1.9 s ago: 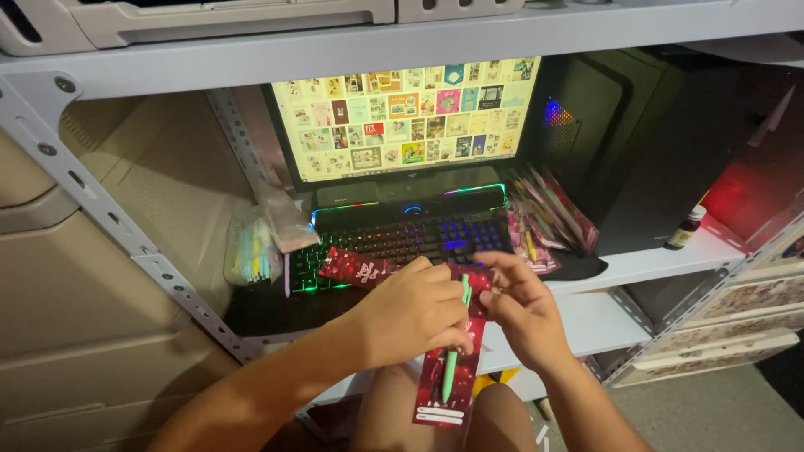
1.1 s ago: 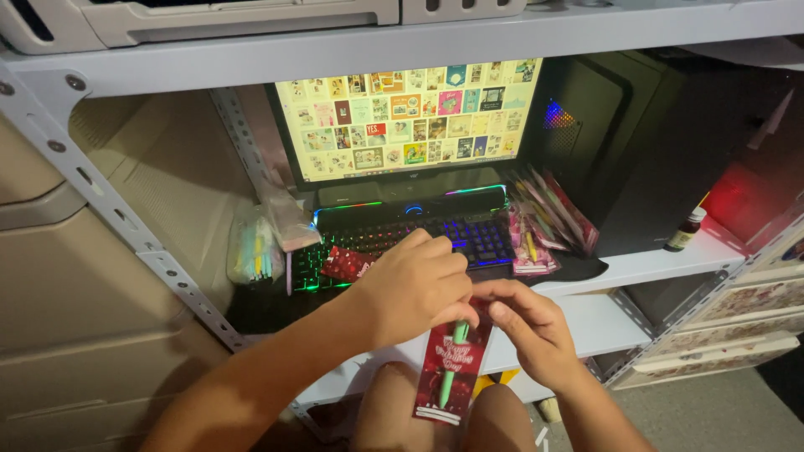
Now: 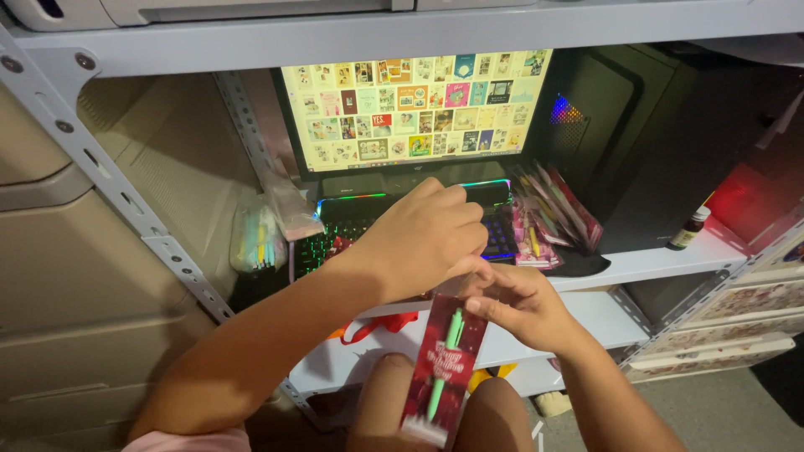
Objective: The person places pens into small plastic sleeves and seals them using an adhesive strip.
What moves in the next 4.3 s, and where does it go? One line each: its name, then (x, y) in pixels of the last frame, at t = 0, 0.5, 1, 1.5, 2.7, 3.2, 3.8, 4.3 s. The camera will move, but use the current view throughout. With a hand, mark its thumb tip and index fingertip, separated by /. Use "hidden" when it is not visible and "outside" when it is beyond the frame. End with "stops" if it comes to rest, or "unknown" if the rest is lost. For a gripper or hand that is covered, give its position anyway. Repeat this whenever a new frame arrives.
green pen on red card in clear sleeve: (445, 367) (454, 333) (468, 351) (460, 349) (475, 362) (490, 359) (479, 345) (457, 361)
left hand: (488, 269)/(466, 244) (451, 287)/(451, 279) (437, 299)/(442, 301) (445, 307)/(453, 309) (464, 331)/(463, 328) (391, 296)/(392, 306) (390, 344)/(400, 320) (440, 320)/(451, 318)
right hand: (464, 310)/(467, 308) (473, 296)/(474, 291) (481, 299)/(474, 300) (465, 321)/(461, 320) (467, 340)/(473, 337) (504, 318)/(502, 319) (490, 303)/(491, 303) (484, 320)/(483, 325)

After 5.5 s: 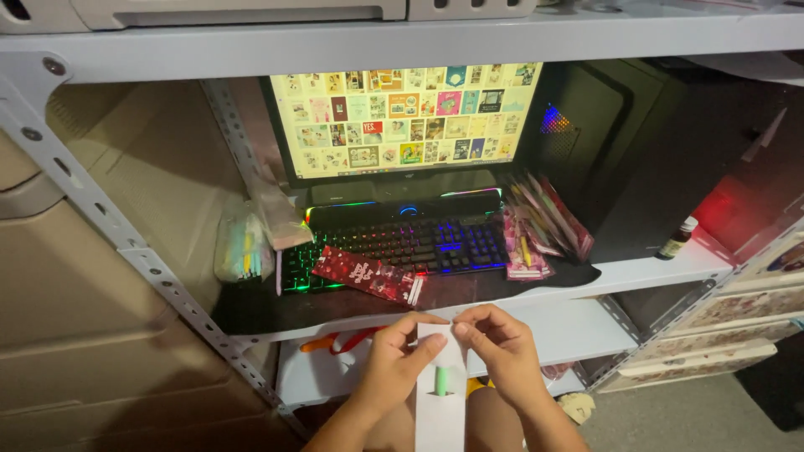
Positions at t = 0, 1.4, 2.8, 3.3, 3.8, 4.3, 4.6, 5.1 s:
left hand: (439, 344)/(445, 328) (428, 333)/(434, 326) (421, 335)/(434, 332) (423, 329)/(436, 328) stops
right hand: (462, 332)/(458, 326) (478, 330)/(478, 322) (479, 332)/(483, 325) (461, 327)/(452, 321) (464, 330)/(457, 325) (458, 343)/(451, 333) (456, 345)/(453, 338) (451, 357)/(448, 335)

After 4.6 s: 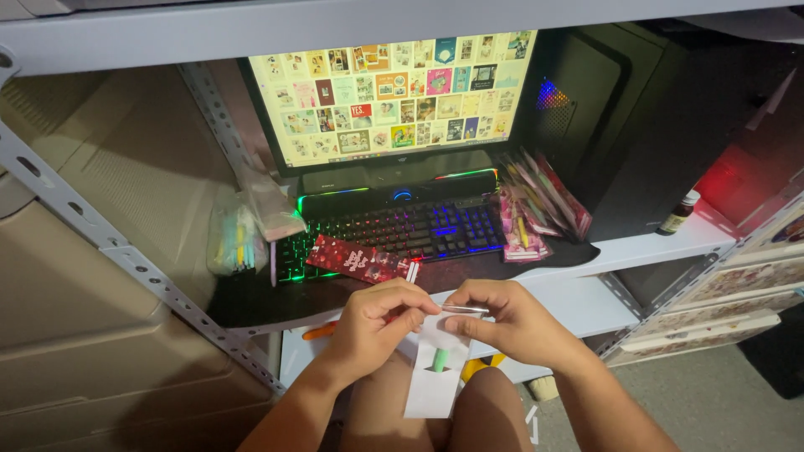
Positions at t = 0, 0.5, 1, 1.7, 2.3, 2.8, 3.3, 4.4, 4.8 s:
green pen on red card in clear sleeve: (437, 363) (434, 357) (438, 355) (435, 356) (441, 346) (513, 244) (555, 186) (559, 200) (559, 200)
left hand: (418, 317)/(434, 316) (419, 316)/(436, 315) (440, 335)/(438, 295) (435, 326)/(434, 298) (400, 286)/(418, 286) (405, 342)/(417, 329) (391, 422)/(390, 412) (232, 271)/(231, 270) (239, 275)/(232, 268)
right hand: (451, 331)/(447, 323) (445, 343)/(442, 321) (452, 335)/(450, 315) (451, 325)/(451, 308) (465, 323)/(422, 337) (550, 280)/(545, 273) (576, 206)/(583, 192) (492, 350)/(493, 344) (486, 355)/(485, 350)

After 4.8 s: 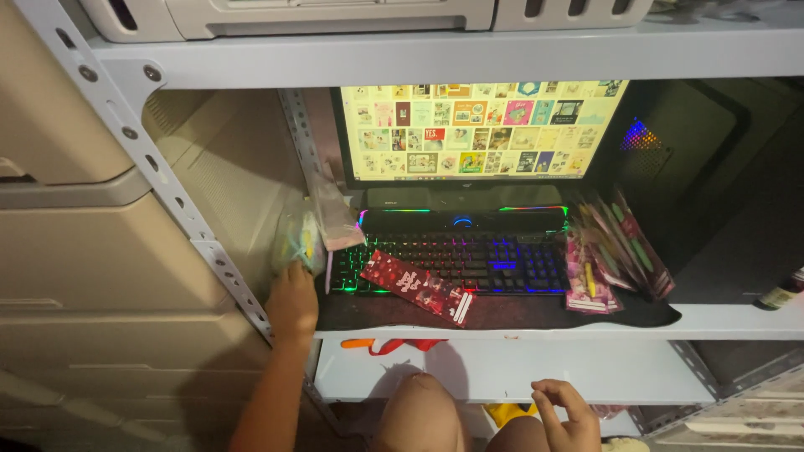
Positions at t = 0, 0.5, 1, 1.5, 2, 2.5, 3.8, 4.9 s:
red Valentine card: (417, 286) (417, 286) (417, 286) (417, 286) (417, 286) (419, 286) (474, 390) (473, 400)
light blue pen: hidden (276, 308) (444, 393) (471, 385) (474, 371) (479, 377) (534, 338) (520, 344)
left hand: (304, 274)/(298, 268) (249, 348)/(242, 339) (378, 352)/(366, 325) (294, 270)/(296, 250) (372, 322)/(365, 305) (426, 298)/(402, 294) (474, 390)/(485, 355) (479, 393)/(484, 359)
right hand: (536, 400)/(536, 395) (514, 403)/(510, 395) (452, 416)/(440, 403) (477, 413)/(463, 409) (484, 395)/(468, 393) (482, 396)/(467, 389) (533, 347)/(536, 316) (525, 348)/(527, 324)

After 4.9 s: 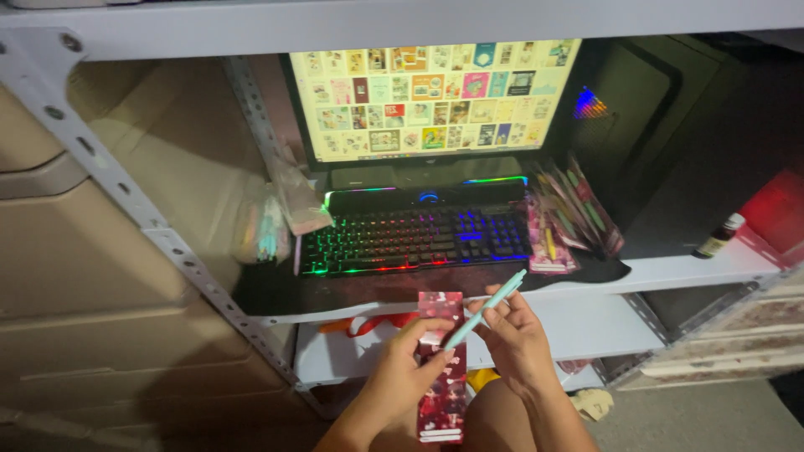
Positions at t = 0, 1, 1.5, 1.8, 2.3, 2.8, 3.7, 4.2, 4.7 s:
red Valentine card: (441, 367) (422, 390) (426, 388) (431, 387) (422, 375) (432, 383) (449, 386) (441, 362) (461, 358)
light blue pen: (485, 310) (279, 270) (293, 260) stops
mint green pen: hidden hidden hidden hidden (334, 293) (405, 314) (465, 310) (533, 315) (518, 316)
left hand: (448, 360)/(451, 328) (275, 298)/(269, 295) (256, 262)/(254, 253) (259, 245)/(253, 254) (276, 294)/(279, 283) (355, 292)/(360, 291) (449, 320)/(436, 281) (446, 351)/(445, 301) (446, 369)/(449, 293)
right hand: (489, 313)/(491, 291) (457, 362)/(454, 340) (460, 363)/(457, 344) (462, 362)/(459, 343) (458, 346)/(451, 335) (462, 356)/(452, 337) (466, 337)/(456, 341) (531, 320)/(517, 309) (520, 324)/(531, 297)

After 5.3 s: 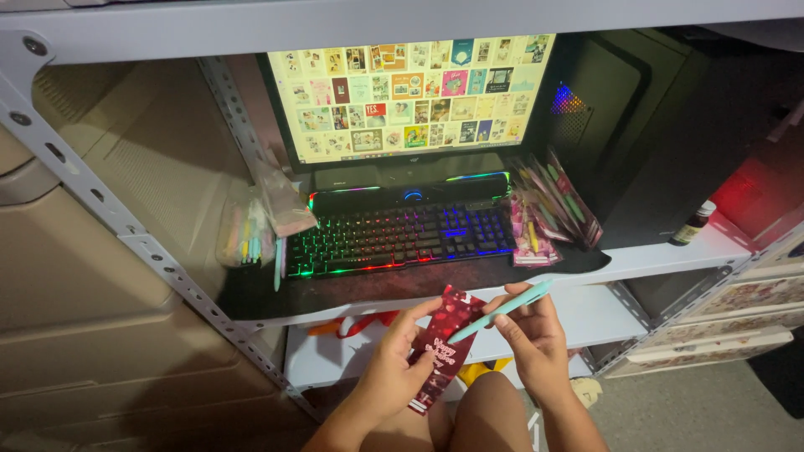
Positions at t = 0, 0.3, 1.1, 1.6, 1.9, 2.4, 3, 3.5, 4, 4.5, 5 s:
red Valentine card: (441, 348) (442, 344) (404, 249) (408, 243) (404, 246) (397, 255) (391, 244) (427, 273) (453, 301) (461, 332) (463, 335)
mint green pen: (501, 311) (500, 313) (521, 302) (516, 310) (515, 314) (493, 316) (452, 308) (440, 286) (462, 326) (506, 310) (511, 309)
left hand: (428, 359)/(441, 302) (428, 356)/(442, 307) (394, 250)/(395, 231) (402, 277)/(389, 258) (396, 292)/(384, 261) (371, 307)/(357, 272) (368, 274)/(353, 255) (405, 322)/(389, 291) (430, 336)/(436, 294) (433, 361)/(453, 326) (434, 367)/(451, 325)
right hand: (498, 322)/(508, 288) (499, 323)/(508, 291) (525, 308)/(532, 287) (519, 315)/(524, 294) (519, 318)/(523, 299) (496, 322)/(499, 301) (459, 308)/(460, 293) (447, 285)/(448, 270) (462, 337)/(461, 312) (510, 317)/(512, 294) (512, 316)/(514, 291)

